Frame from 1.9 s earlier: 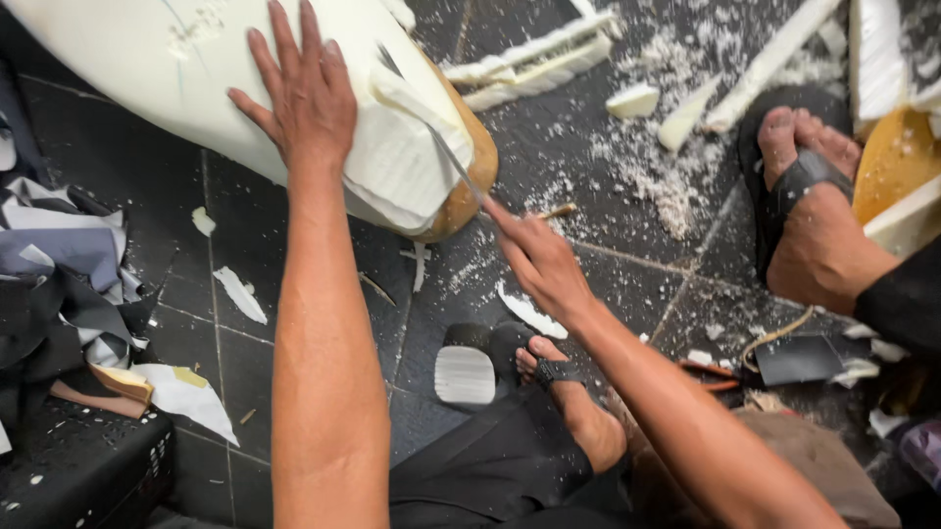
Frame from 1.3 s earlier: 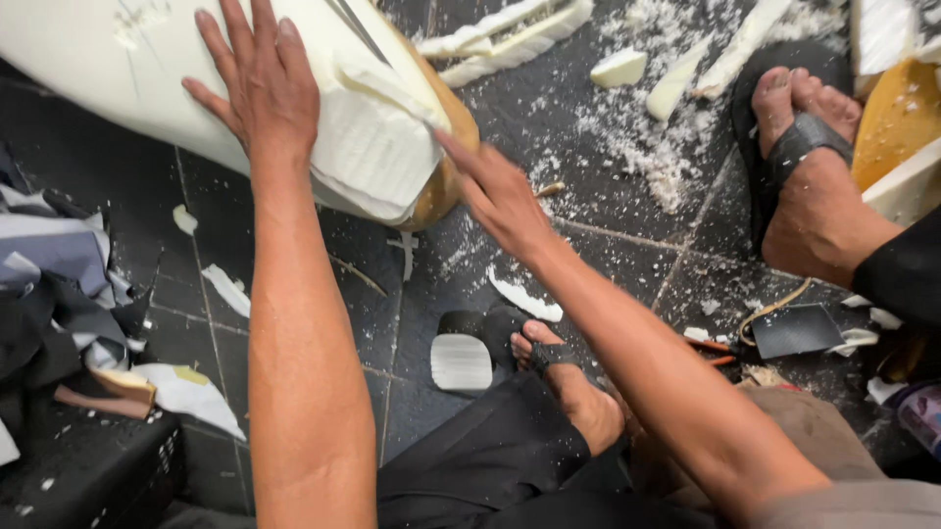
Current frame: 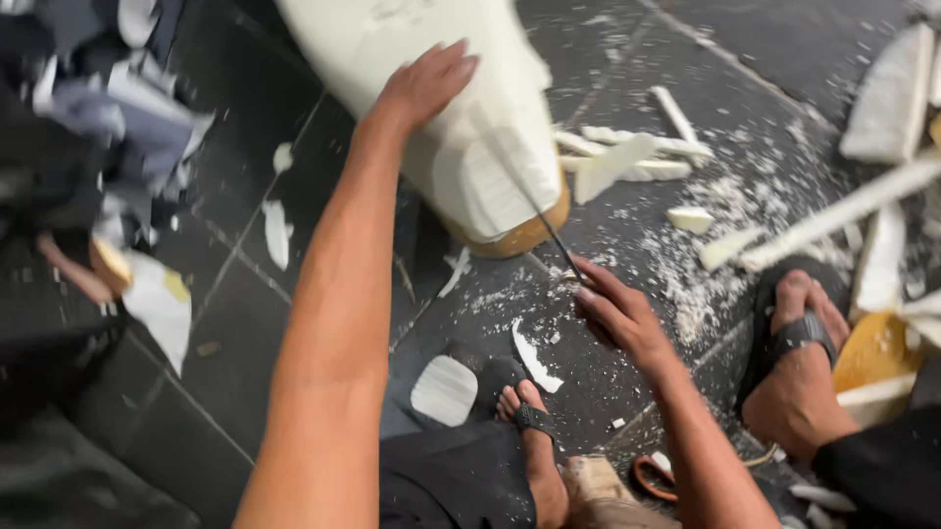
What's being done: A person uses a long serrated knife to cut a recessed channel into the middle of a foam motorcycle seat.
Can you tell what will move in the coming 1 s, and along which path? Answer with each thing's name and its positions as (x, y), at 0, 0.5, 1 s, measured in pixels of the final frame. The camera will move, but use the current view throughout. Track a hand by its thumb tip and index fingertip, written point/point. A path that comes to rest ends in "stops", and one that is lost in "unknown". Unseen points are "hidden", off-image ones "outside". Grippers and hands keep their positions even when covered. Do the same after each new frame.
long serrated knife: (541, 217) (429, 234) (413, 239)
left hand: (470, 72)/(469, 45) (439, 146)/(431, 107) (488, 126)/(479, 78)
right hand: (582, 294)/(570, 258) (496, 300)/(468, 250) (432, 275)/(425, 225)

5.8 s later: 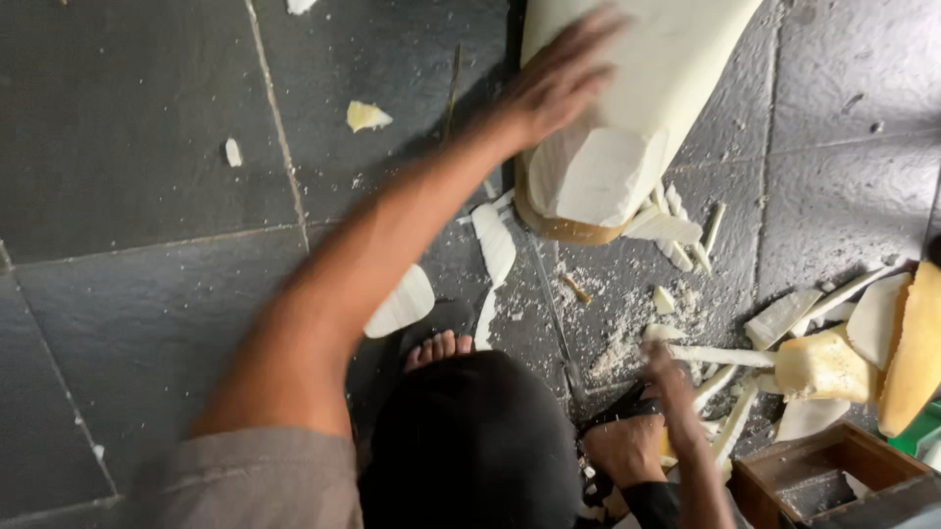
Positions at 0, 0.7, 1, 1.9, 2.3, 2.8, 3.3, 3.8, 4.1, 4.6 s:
white foam motorcycle seat: (632, 88) (627, 100) (632, 74) (620, 112) (616, 92) (503, 50) outside outside (593, 38) (670, 50)
long serrated knife: (560, 335) (560, 335) (560, 335) (560, 335) (526, 334) (602, 262) (344, 69) outside (457, 131) (629, 156)
left hand: (609, 66)/(628, 19) (545, 106)/(531, 66) (477, 121)/(473, 90) (549, 126)/(539, 81) (622, 211)/(641, 192) (277, 171)/(264, 142) (293, 89)/(290, 46) (315, 116)/(318, 79) (362, 138)/(375, 120) (438, 116)/(440, 124)
right hand: (663, 348)/(642, 342) (722, 151)/(738, 114) (682, 242)/(694, 221) (657, 193)/(672, 168) (518, 389)/(537, 349) (571, 348)/(572, 334) (473, 175)/(450, 141) (507, 160)/(502, 117) (523, 269)/(532, 200) (626, 280)/(635, 238)

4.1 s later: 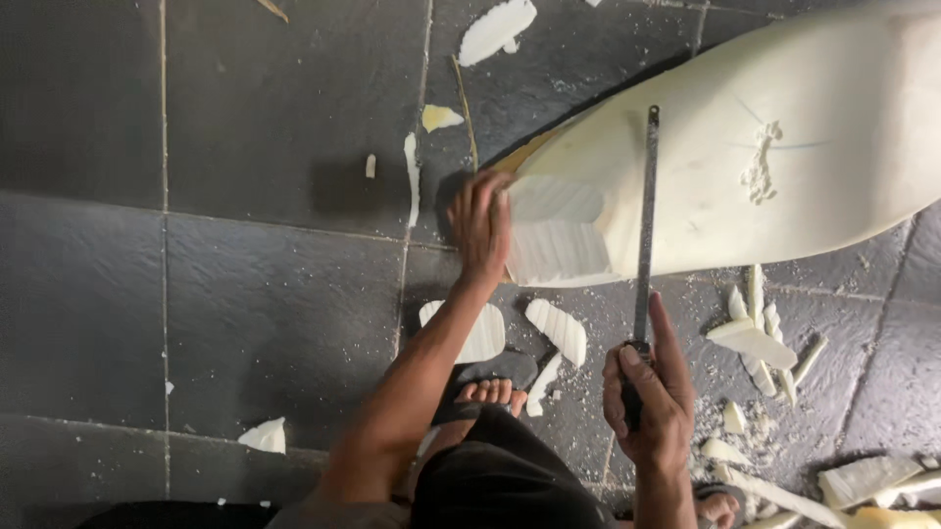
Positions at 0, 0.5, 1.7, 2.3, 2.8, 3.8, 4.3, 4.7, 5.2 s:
white foam motorcycle seat: (750, 162) (820, 186) (615, 155) stops
long serrated knife: (647, 242) (784, 294) (939, 469) outside (935, 385) (925, 408) (888, 408) (884, 415) outside
left hand: (499, 192)/(512, 178) (571, 189)/(563, 192) (854, 289)/(890, 253) (860, 283)/(876, 251) (861, 272)/(870, 246) (882, 274)/(879, 255) (864, 271)/(872, 255) (887, 276)/(872, 255) (898, 279)/(876, 259)
right hand: (629, 360)/(653, 296) (721, 398)/(740, 357) (804, 471)/(827, 445) (759, 402)/(794, 377) (774, 410)/(784, 376) (777, 446)/(795, 412) (763, 456)/(779, 424) (760, 461)/(781, 432) (804, 420)/(820, 388)

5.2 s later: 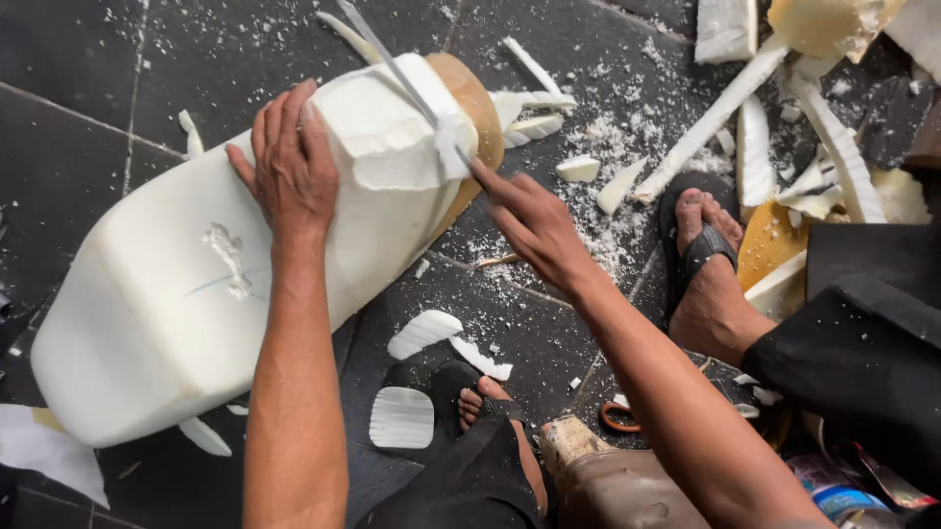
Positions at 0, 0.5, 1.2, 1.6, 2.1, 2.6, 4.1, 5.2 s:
white foam motorcycle seat: (235, 267) (235, 267) (235, 267) (235, 267) (241, 254) (229, 255) (397, 230) (471, 262)
long serrated knife: (423, 109) (417, 93) (447, 101) (540, 112) (452, 114) (486, 109) (496, 183) (533, 88)
left hand: (303, 109)/(316, 84) (308, 105)/(312, 82) (307, 109)/(320, 83) (307, 110)/(317, 82) (296, 99)/(300, 66) (295, 97)/(305, 69) (279, 348)/(286, 311) (364, 305)/(315, 262)
right hand: (495, 197)/(474, 156) (478, 181)/(461, 144) (513, 180)/(490, 147) (544, 172)/(554, 118) (450, 163)/(447, 117) (462, 153)/(471, 101) (467, 224)/(496, 172) (546, 192)/(541, 142)

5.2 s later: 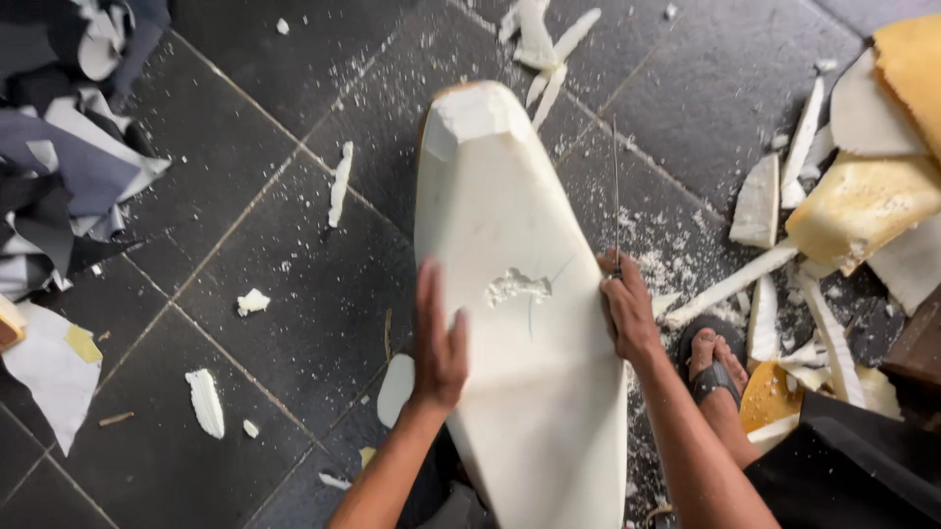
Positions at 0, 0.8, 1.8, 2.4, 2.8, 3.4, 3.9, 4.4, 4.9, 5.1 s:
white foam motorcycle seat: (526, 323) (512, 275) stops
long serrated knife: (616, 213) (573, 159) (526, 90) (536, 77) (546, 93) (546, 83) (565, 132) (581, 156) (575, 119) (584, 146)
left hand: (459, 314)/(437, 270) (531, 190)/(520, 161) (525, 146)/(530, 98) (535, 142)/(536, 98) (539, 141)/(537, 96) (544, 143)/(542, 98) (544, 141)/(542, 96) stops
right hand: (606, 285)/(607, 252) (571, 203)/(567, 183) (530, 138)/(526, 126) (544, 129)/(531, 116) (560, 154)/(541, 150) (553, 139)/(542, 124) (575, 175)/(563, 155) (598, 207)/(579, 188) (592, 176)/(571, 164) (603, 197)/(582, 185)

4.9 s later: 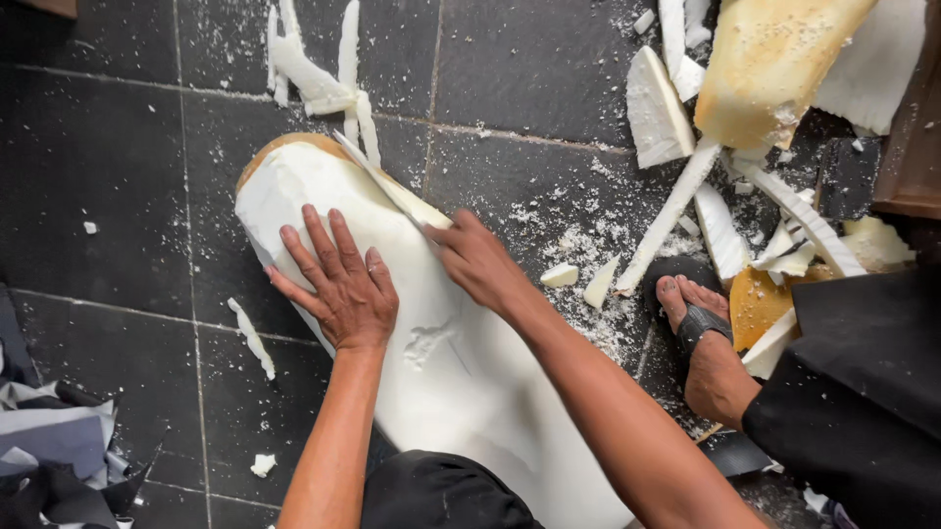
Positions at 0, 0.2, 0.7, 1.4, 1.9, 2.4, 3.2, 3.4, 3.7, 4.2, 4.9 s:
white foam motorcycle seat: (448, 360) (448, 360) (448, 360) (457, 333) (498, 280) (461, 329) stops
long serrated knife: (390, 194) (416, 222) (452, 243) (396, 252) (278, 284) (258, 319) (301, 314) (277, 308) (262, 308) (314, 330) (317, 336)
left hand: (370, 249)/(335, 211) (368, 252)/(333, 211) (368, 251)/(335, 210) (308, 293)/(243, 275) (380, 348)/(391, 325) (344, 410)/(344, 375) (349, 402)/(345, 367) (347, 404)/(344, 368) (348, 402)/(345, 368) (344, 403)/(342, 367) (345, 395)/(344, 359)
right hand: (443, 249)/(420, 233) (463, 273)/(443, 254) (497, 288)/(474, 272) (460, 331)/(452, 288) (323, 319)/(312, 269) (313, 357)/(298, 307) (358, 353)/(343, 306) (326, 341)/(304, 300) (312, 338)/(292, 296) (370, 373)/(348, 323) (352, 365)/(338, 325)

